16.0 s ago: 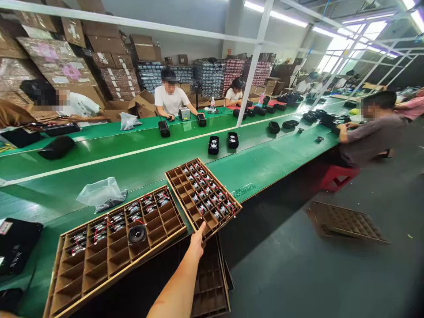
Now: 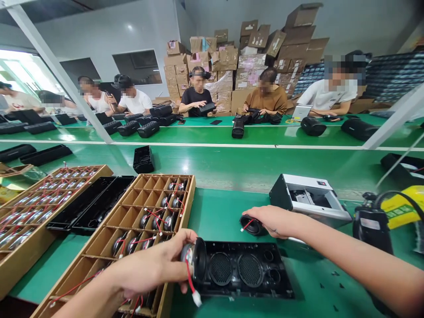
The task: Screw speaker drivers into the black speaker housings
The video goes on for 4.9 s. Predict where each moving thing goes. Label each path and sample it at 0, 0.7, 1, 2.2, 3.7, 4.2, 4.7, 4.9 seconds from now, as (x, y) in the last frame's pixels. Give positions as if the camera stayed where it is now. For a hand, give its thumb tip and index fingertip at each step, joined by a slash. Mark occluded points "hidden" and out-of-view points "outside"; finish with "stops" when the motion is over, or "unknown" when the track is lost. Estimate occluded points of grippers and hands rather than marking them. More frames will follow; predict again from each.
round speaker driver with red wire: (253, 223) (272, 217) (284, 255) (253, 267) (253, 268) (263, 270) stops
round speaker driver with red wire: (194, 259) (221, 269) (221, 270) (225, 268) (225, 268) hidden hidden hidden
black electric screwdriver: (373, 240) (373, 240) (373, 240) (373, 240) (373, 240) (374, 253) outside outside
left hand: (200, 276)/(201, 253) (223, 282)/(220, 261) (211, 283)/(217, 268) (226, 281)/(228, 266) (224, 282)/(227, 266) (230, 272)/(246, 265) (233, 286)/(254, 263) (238, 288)/(263, 269)
right hand: (253, 232)/(247, 221) (271, 228)/(261, 209) (285, 268)/(280, 244) (257, 278)/(253, 257) (257, 281)/(250, 256) (367, 242)/(370, 239) unknown

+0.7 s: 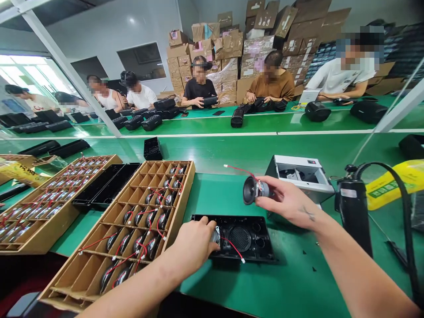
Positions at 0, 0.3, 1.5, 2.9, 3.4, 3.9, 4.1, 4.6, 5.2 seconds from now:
round speaker driver with red wire: (256, 190) (264, 222) (240, 234) (240, 236) (249, 236) stops
black electric screwdriver: (355, 216) (355, 216) (355, 216) (355, 216) (350, 221) (397, 202) outside (369, 170) (363, 181)
left hand: (214, 246)/(212, 230) (203, 245)/(209, 235) (215, 243)/(218, 234) (214, 245)/(217, 234) (220, 238)/(234, 232) (223, 251)/(242, 233) (226, 252)/(248, 236) stops
right hand: (252, 198)/(247, 185) (262, 229)/(263, 214) (241, 241)/(240, 227) (243, 245)/(238, 226) (345, 212)/(353, 212) unknown

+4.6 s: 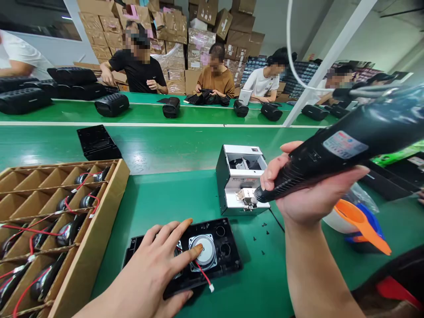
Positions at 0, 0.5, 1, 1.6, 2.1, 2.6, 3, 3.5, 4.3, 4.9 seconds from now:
black electric screwdriver: (335, 152) (332, 168) (307, 179) (234, 195) (245, 179) (248, 181) (243, 184) (242, 182) (239, 197) (329, 157)
left hand: (178, 282)/(202, 248) (179, 283)/(202, 249) (178, 285)/(203, 249) (189, 290)/(204, 250) (190, 288)/(203, 246) (208, 262)/(205, 238) (209, 261)/(205, 241) (210, 262)/(205, 242) (208, 262)/(205, 244) (180, 295)/(203, 250)
right hand: (391, 155)/(283, 152) (422, 169)/(302, 149) (393, 175)/(295, 152) (294, 168)/(230, 169) (273, 176)/(220, 175) (268, 161)/(228, 175) (281, 167)/(224, 177) (260, 165)/(220, 177) (263, 205)/(209, 203) (396, 145)/(295, 146)

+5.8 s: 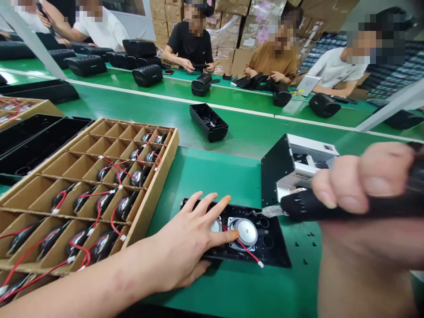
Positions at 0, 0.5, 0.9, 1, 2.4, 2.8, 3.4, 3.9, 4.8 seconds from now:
black electric screwdriver: (365, 165) (290, 166) (290, 169) (288, 167) outside outside outside (295, 146) (269, 153)
left hand: (206, 263)/(240, 234) (208, 266)/(240, 234) (208, 265)/(240, 234) (208, 265)/(240, 234) (216, 223)/(218, 216) (215, 213)/(216, 214) (216, 248)/(219, 210) (213, 261)/(210, 217) (211, 259)/(210, 224)

